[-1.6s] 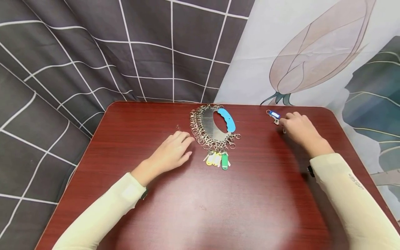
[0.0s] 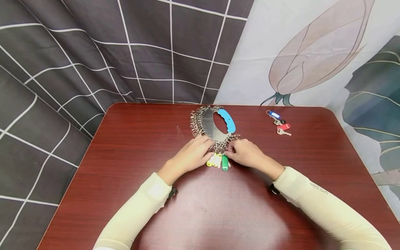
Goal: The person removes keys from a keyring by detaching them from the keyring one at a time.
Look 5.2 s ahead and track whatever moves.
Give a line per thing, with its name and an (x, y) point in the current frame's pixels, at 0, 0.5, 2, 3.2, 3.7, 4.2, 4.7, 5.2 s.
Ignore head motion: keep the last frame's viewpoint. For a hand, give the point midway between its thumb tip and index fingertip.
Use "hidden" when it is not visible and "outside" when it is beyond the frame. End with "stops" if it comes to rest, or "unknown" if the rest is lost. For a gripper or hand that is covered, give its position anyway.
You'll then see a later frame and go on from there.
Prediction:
key with green tag: (225, 162) (228, 159) (229, 150) stops
left hand: (216, 149) (221, 151) (228, 146) (227, 144) (226, 144) (228, 144) stops
right hand: (231, 155) (236, 152) (233, 142) stops

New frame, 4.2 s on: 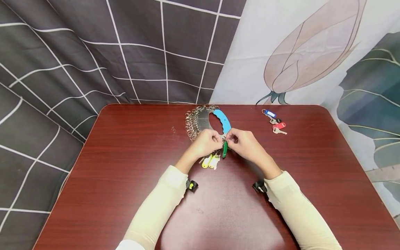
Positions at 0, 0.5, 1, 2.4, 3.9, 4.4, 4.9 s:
key with green tag: (225, 149) (226, 149) (227, 149) (225, 149) (234, 140) (237, 139) (254, 126)
left hand: (223, 145) (226, 144) (226, 144) (226, 144) (228, 151) (228, 156) (228, 150)
right hand: (231, 141) (228, 141) (228, 141) (228, 142) (239, 133) (243, 130) (261, 117)

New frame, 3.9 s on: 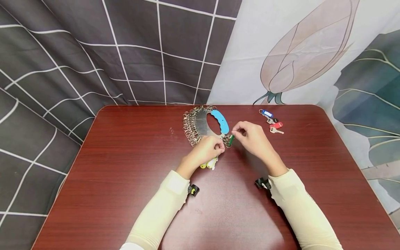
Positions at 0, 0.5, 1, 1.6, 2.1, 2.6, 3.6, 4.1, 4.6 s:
key with green tag: (231, 140) (235, 139) (251, 126) (280, 123) (293, 134) (287, 136) (281, 135) (277, 135) (277, 135)
left hand: (226, 151) (226, 156) (225, 150) (206, 140) (195, 142) (192, 151) (200, 150) (204, 149) (207, 152)
right hand: (236, 133) (241, 130) (258, 117) (289, 116) (302, 126) (289, 130) (254, 135) (227, 152) (222, 156)

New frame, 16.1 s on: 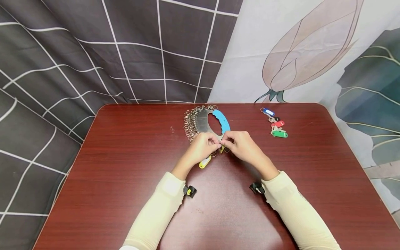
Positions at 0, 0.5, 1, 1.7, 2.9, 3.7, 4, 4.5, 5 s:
key with yellow tag: (222, 149) (221, 149) (223, 149) (221, 148) (221, 148) (232, 138) (238, 136) (245, 130) (263, 127)
left hand: (222, 146) (222, 145) (221, 147) (222, 146) (220, 147) (220, 150) (223, 152) (219, 146) (202, 148)
right hand: (224, 144) (224, 144) (226, 142) (225, 143) (224, 144) (235, 132) (241, 128) (251, 123) (270, 120)

